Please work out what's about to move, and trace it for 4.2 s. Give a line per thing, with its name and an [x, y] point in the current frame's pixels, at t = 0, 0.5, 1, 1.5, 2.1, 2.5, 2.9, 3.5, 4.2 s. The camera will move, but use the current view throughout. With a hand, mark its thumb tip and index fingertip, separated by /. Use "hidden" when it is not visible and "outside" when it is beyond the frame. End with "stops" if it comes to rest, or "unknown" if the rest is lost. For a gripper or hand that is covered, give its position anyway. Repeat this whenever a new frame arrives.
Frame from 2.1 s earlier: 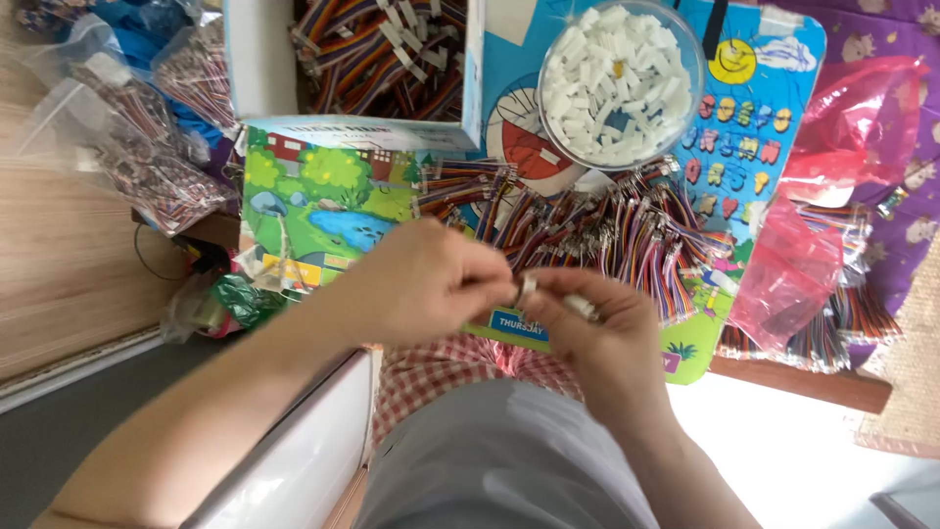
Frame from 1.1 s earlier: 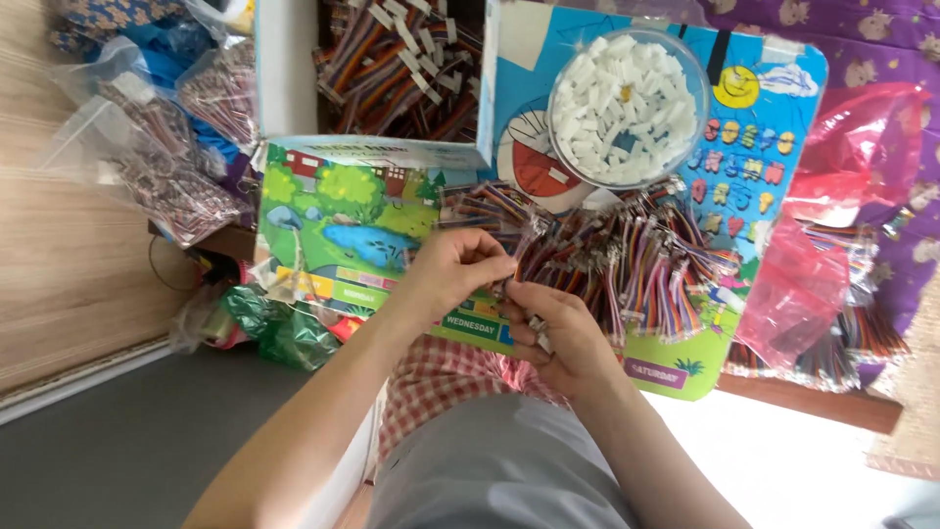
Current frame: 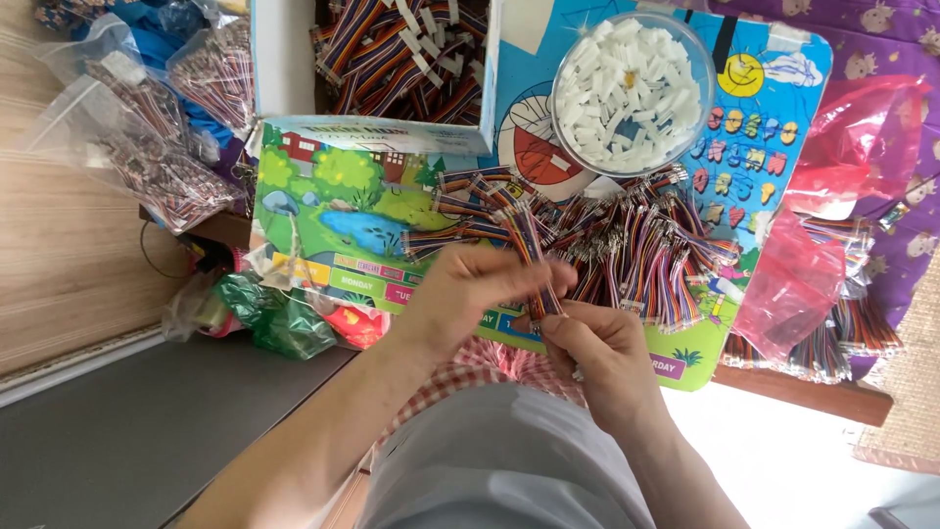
multicolored ribbon cable: [532, 262] [533, 324] [531, 286] [542, 310] [542, 319] stops
handful of white plastic connectors: [579, 370] [619, 359] [602, 325] [595, 344] [609, 326] stops
left hand: [549, 272]/[567, 272] [555, 325]/[575, 323] [545, 287]/[549, 312] [556, 323]/[557, 338] [547, 331]/[557, 331] [548, 344]/[535, 363] [546, 342]/[529, 364] [544, 340]/[531, 357] [546, 335]/[532, 356]
right hand: [543, 322]/[553, 364] [586, 291]/[557, 282] [601, 290]/[546, 252] [561, 298]/[540, 287] [566, 322]/[546, 308] [578, 341]/[564, 324] [571, 340]/[557, 326] [570, 335]/[559, 320] [570, 330]/[560, 318]

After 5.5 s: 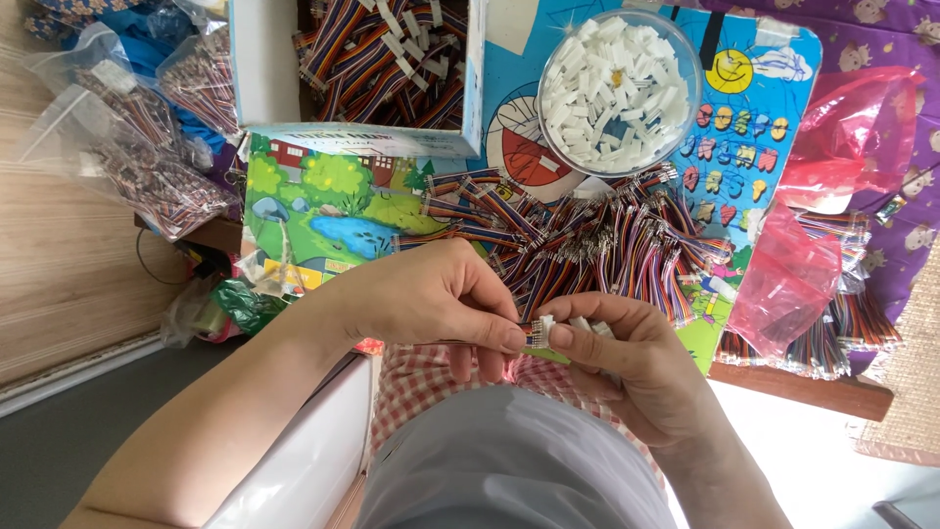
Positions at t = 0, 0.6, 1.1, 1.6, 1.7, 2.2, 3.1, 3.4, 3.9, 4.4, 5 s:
multicolored ribbon cable: [524, 335] [522, 335] [520, 339] [524, 321] [523, 325] [523, 318] [517, 306] [522, 310] [504, 300] [489, 281] hidden
handful of white plastic connectors: [590, 329] [590, 332] [589, 337] [595, 331] [594, 333] [588, 334] [592, 313] [586, 311] [571, 302] [553, 288] [651, 337]
left hand: [528, 347]/[510, 368] [526, 351]/[508, 370] [524, 351]/[510, 368] [531, 335]/[512, 360] [531, 333]/[516, 354] [530, 330]/[502, 349] [527, 284]/[501, 324] [531, 302]/[514, 332] [504, 304]/[490, 327] [498, 289]/[469, 322] [469, 224]/[503, 213]
right hand: [556, 336]/[546, 321] [557, 343]/[549, 326] [552, 348]/[543, 330] [542, 326]/[541, 315] [546, 331]/[546, 320] [537, 324]/[535, 318] [545, 310]/[543, 299] [540, 312]/[532, 296] [518, 310]/[517, 296] [510, 294]/[503, 285] [652, 269]/[613, 274]

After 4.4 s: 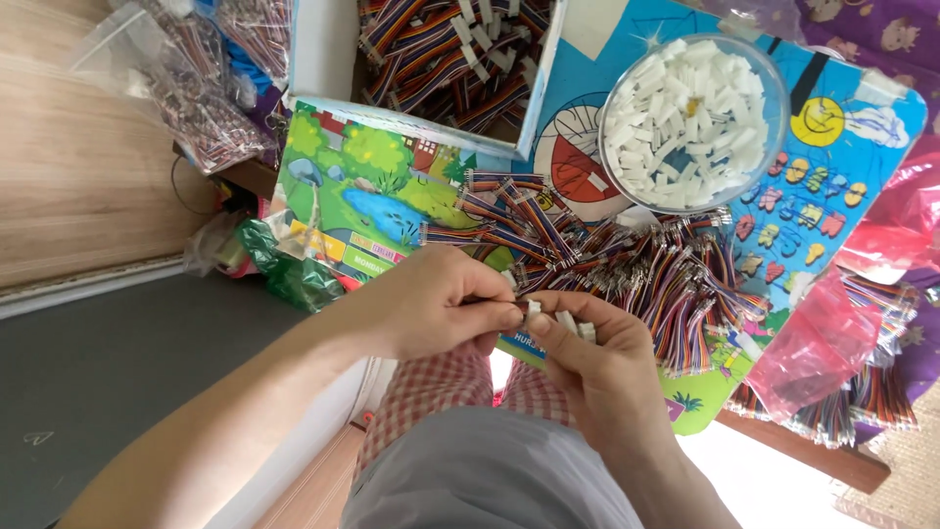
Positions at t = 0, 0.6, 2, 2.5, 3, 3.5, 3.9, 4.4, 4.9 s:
multicolored ribbon cable: hidden hidden [532, 279] [539, 334] [516, 459] [541, 427] [548, 416] [532, 418] [527, 413]
handful of white plastic connectors: [577, 326] [667, 397] hidden hidden hidden [628, 449] stops
left hand: [522, 319]/[486, 348] [502, 231]/[540, 227] [528, 217]/[542, 235] [557, 326]/[586, 330] [572, 469]/[534, 482] [561, 441]/[548, 461] [551, 475]/[548, 478] [521, 463]/[512, 471] [520, 457]/[501, 458]
right hand: [533, 323]/[527, 310] [685, 329]/[643, 322] [512, 340]/[537, 383] [517, 379]/[534, 427] [593, 409]/[557, 387] [602, 382]/[582, 354] [582, 405]/[560, 388] [564, 433]/[559, 397] [561, 428]/[562, 398]

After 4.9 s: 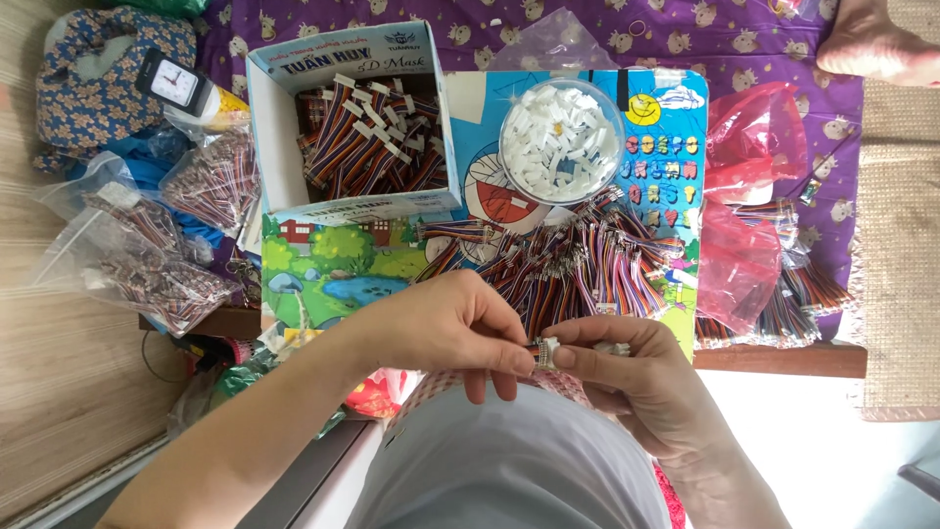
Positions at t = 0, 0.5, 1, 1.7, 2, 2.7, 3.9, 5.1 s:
multicolored ribbon cable: [529, 353] [529, 343] [524, 330] [509, 326] [513, 322] [515, 319] hidden hidden
multicolored ribbon cable: hidden hidden hidden hidden hidden hidden [467, 276] [528, 306]
handful of white plastic connectors: [613, 350] [604, 348] [590, 346] [568, 336] [577, 333] [569, 337] hidden hidden
left hand: [532, 369]/[522, 384] [530, 351]/[513, 371] [520, 333]/[493, 362] [506, 340]/[482, 367] [510, 330]/[491, 361] [520, 322]/[471, 337] [458, 281]/[453, 295] [543, 314]/[547, 325]
right hand: [560, 360]/[552, 341] [546, 347]/[547, 332] [538, 336]/[539, 329] [520, 332]/[519, 324] [526, 332]/[524, 321] [518, 329]/[517, 324] [507, 309]/[494, 332] [546, 285]/[524, 291]

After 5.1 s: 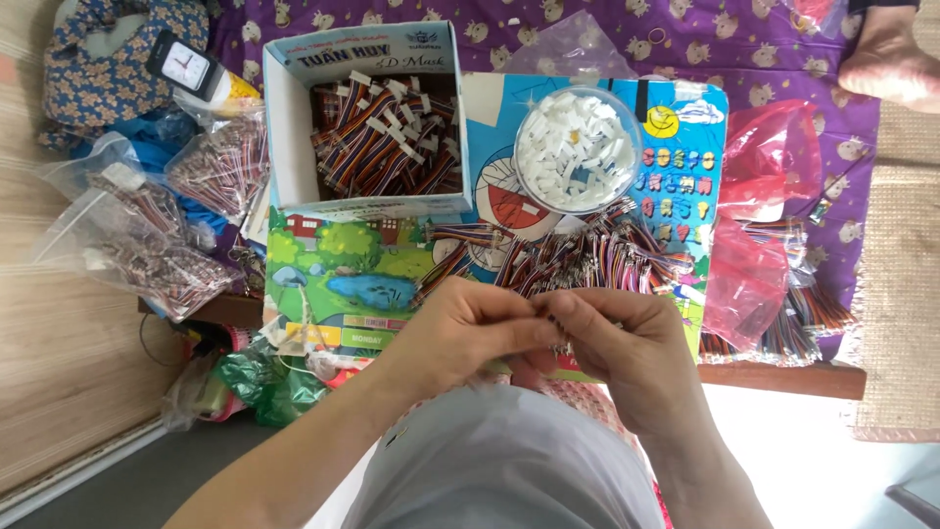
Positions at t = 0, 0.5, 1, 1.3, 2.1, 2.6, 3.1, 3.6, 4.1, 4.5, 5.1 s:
multicolored ribbon cable: [540, 320] [525, 320] [537, 337] [542, 353] [531, 363] [531, 361] [531, 350] [534, 332] [531, 331] [527, 332] [386, 137]
handful of white plastic connectors: hidden [586, 359] [579, 352] [600, 351] [612, 361] [608, 360] [601, 352] [596, 346] [594, 348] [586, 353] hidden
left hand: [557, 331]/[560, 341] [533, 330]/[542, 337] [540, 353]/[549, 362] [543, 366]/[546, 381] [534, 371]/[528, 388] [536, 373]/[525, 383] [530, 365]/[522, 370] [540, 349]/[518, 363] [525, 330]/[486, 343] [526, 333]/[481, 349] [402, 159]/[403, 127]
right hand: [560, 301]/[537, 304] [565, 304]/[559, 308] [549, 321]/[535, 313] [556, 365]/[536, 329] [566, 368]/[551, 348] [564, 367]/[550, 350] [552, 357]/[549, 344] [550, 338]/[547, 327] [548, 338]/[542, 327] [538, 339]/[536, 329] [585, 303]/[580, 297]

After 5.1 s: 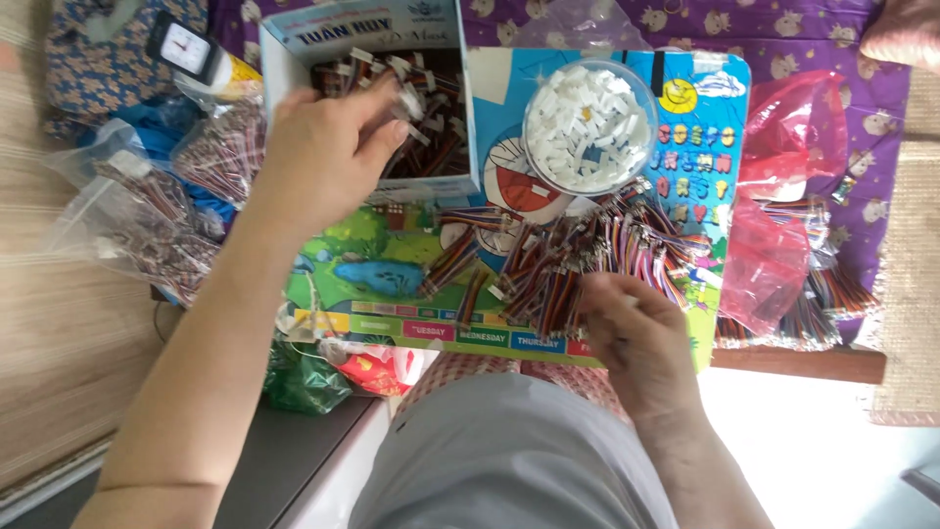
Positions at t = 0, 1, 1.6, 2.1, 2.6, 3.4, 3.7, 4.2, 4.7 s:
multicolored ribbon cable: hidden [546, 244] [566, 245] [535, 282] [547, 350] [566, 326] [560, 323] [563, 333] [555, 333]
handful of white plastic connectors: hidden hidden hidden hidden hidden [628, 348] [627, 340] [626, 329] [631, 331]
left hand: [402, 137]/[403, 104] [542, 269]/[539, 266] [561, 282]/[579, 262] [563, 266]/[580, 267] [591, 335]/[592, 349] [574, 338]/[580, 348] [561, 335]/[571, 344] [558, 342]/[571, 344] [554, 336]/[542, 359]
right hand: [595, 286]/[590, 280] [591, 264]/[572, 269] [573, 293]/[560, 304] [565, 318]/[547, 314] [583, 284]/[567, 285] [587, 305]/[565, 277] [580, 327]/[570, 305] [576, 338]/[561, 319] [584, 341]/[567, 318]

